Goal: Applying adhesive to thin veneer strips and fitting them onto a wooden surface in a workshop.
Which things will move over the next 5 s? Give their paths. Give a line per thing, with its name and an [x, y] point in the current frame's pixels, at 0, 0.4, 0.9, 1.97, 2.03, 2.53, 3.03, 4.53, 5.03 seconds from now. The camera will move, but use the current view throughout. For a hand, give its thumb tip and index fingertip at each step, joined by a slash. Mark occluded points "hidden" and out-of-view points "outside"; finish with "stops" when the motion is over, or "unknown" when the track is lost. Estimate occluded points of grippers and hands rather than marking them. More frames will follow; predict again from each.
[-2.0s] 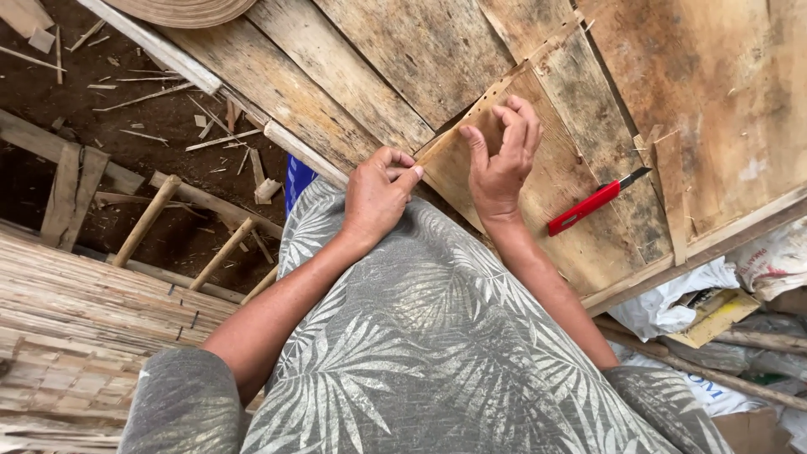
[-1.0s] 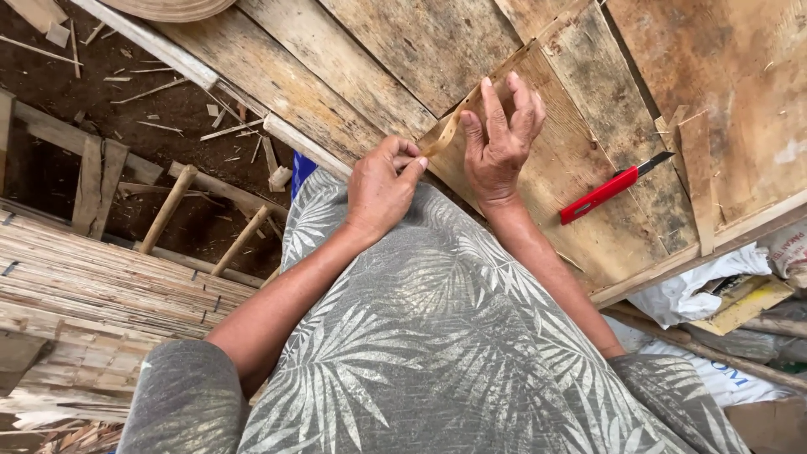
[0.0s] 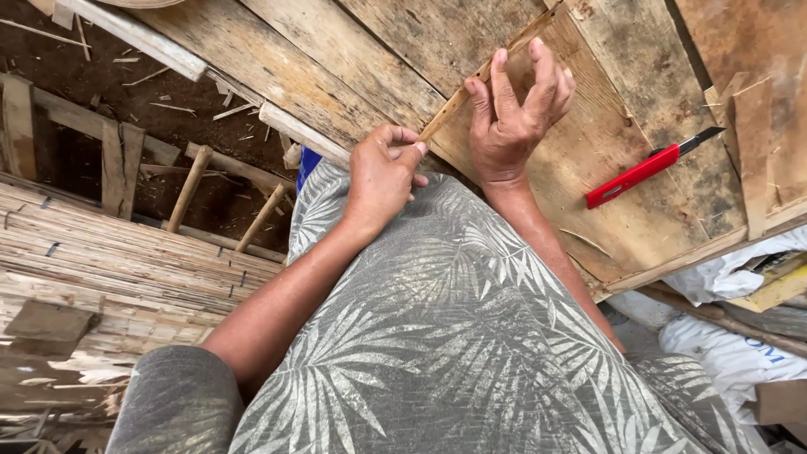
long perforated brown tape strip: [494, 63] [489, 65] [497, 59] [469, 74] [470, 75] [467, 76] [464, 78] [529, 18] [536, 13]
left hand: [424, 145]/[418, 145] [417, 158]/[408, 156] [454, 116]/[488, 71] [411, 153]/[441, 126] [411, 155]/[441, 126] [392, 165]/[432, 135] [381, 166]/[416, 143] [446, 101]/[476, 72] [450, 110]/[487, 69]
right hand: [473, 76]/[493, 53] [473, 79]/[495, 57] [479, 79]/[493, 55] [468, 78]/[489, 59] [470, 78]/[489, 59] [452, 76]/[501, 55] unknown

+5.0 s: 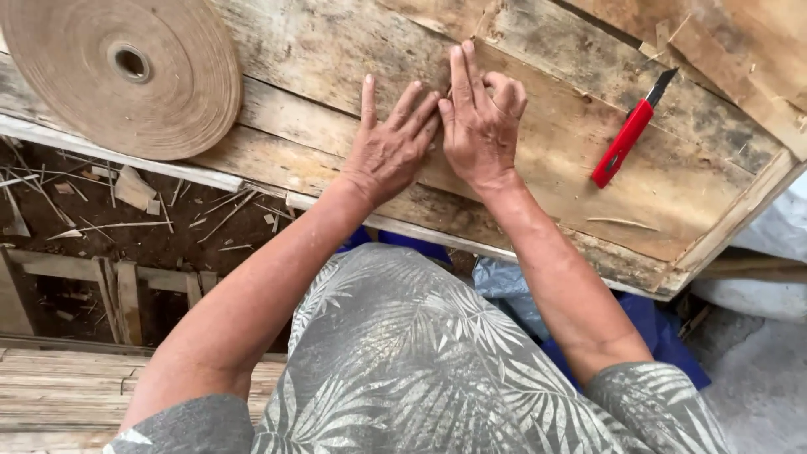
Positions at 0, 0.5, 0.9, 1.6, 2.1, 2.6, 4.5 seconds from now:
long perforated brown tape strip: [467, 50] [459, 73] [469, 57] [473, 50] [484, 33] [484, 28] [467, 56]
left hand: [434, 145]/[450, 104] [435, 146]/[451, 104] [444, 138]/[449, 103] [439, 127]/[447, 109] [436, 131]/[450, 107] [433, 136]/[438, 116] [432, 139]/[439, 115]
right hand: [445, 92]/[460, 46] [469, 86]/[477, 43] [481, 53]/[513, 17] [463, 21]/outside [440, 75]/[472, 28] [435, 108]/[450, 62] unknown

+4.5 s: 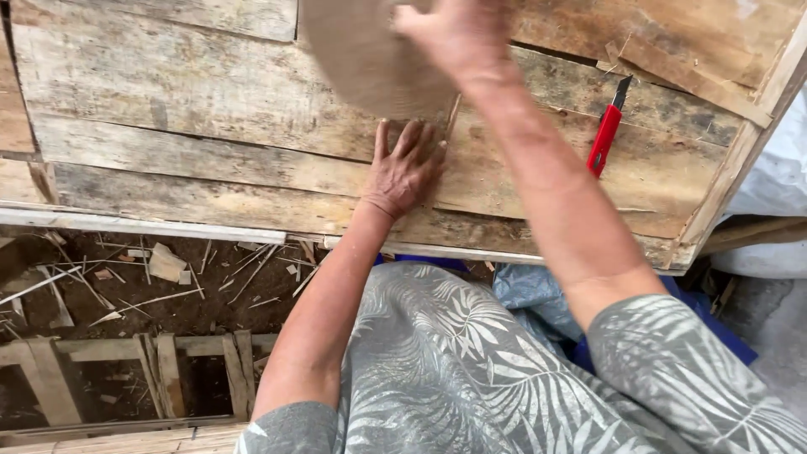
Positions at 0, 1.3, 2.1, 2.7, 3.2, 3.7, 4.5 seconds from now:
short perforated brown tape strip: hidden hidden hidden [555, 180] [546, 172] [548, 174] [537, 184]
left hand: [442, 166]/[444, 145] [464, 159]/[487, 123] [545, 174]/[549, 133] [559, 195]/[539, 192] [537, 183]/[525, 187] [530, 185]/[531, 189] [525, 197]/[518, 186]

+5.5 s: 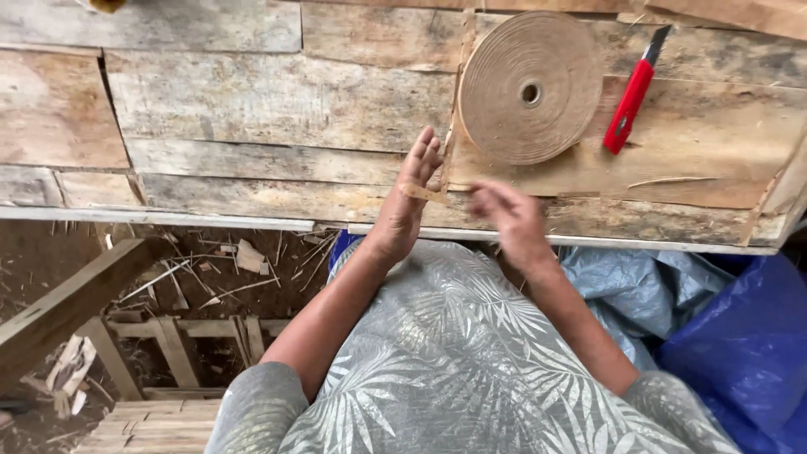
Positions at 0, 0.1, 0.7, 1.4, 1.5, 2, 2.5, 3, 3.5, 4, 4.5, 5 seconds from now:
short perforated brown tape strip: [431, 193] [421, 196] [284, 162] hidden hidden hidden hidden hidden hidden hidden outside [452, 98]
left hand: [405, 189]/[428, 129] [414, 194]/[414, 125] [283, 174]/[236, 78] outside outside outside outside outside outside outside outside [386, 115]/[394, 87]
right hand: [479, 194]/[469, 184] [449, 191]/[433, 195] [314, 146]/[320, 155] outside outside outside outside outside outside outside outside [466, 123]/[470, 127]

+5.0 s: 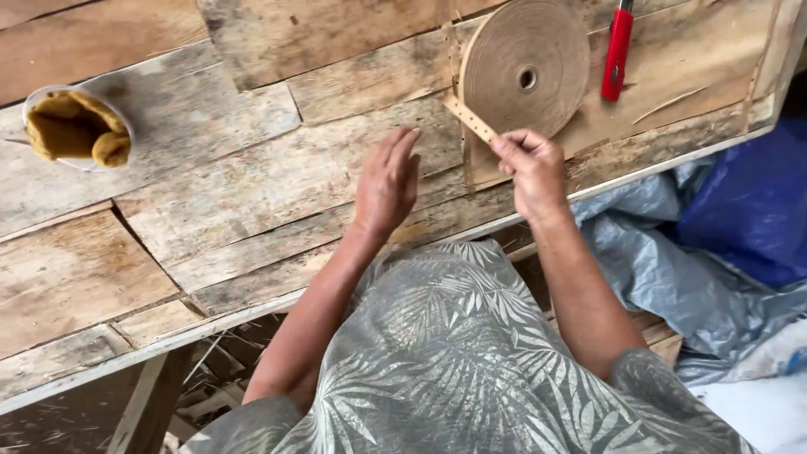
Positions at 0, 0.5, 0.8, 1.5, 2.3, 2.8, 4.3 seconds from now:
short perforated brown tape strip: [470, 119] [451, 141] [449, 146] [447, 157] [447, 163] [440, 144] [448, 168]
left hand: [413, 155]/[414, 130] [465, 133]/[443, 112] [461, 123]/[443, 118] [457, 121]/[459, 116] [449, 120]/[443, 122] [448, 119]/[441, 119] [454, 135]/[448, 120]
right hand: [493, 137]/[496, 139] [479, 154]/[478, 158] [484, 156]/[484, 162] [477, 164]/[480, 173] [477, 160]/[483, 174] [472, 170]/[465, 147] [474, 212]/[478, 178]

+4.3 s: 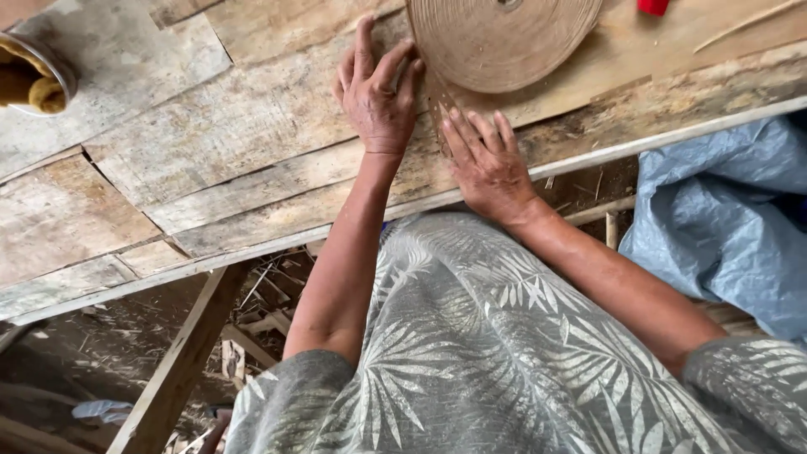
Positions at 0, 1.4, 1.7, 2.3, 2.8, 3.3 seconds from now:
left hand: [424, 62]/[413, 43] [425, 70]/[413, 46] [444, 100]/[449, 105] [466, 116]/[465, 86] [467, 137]/[454, 102] [425, 83]/[396, 52]
right hand: [445, 163]/[443, 120] [470, 147]/[464, 106] [547, 126]/[536, 98] [594, 122]/[598, 90] [599, 97]/[628, 50] outside

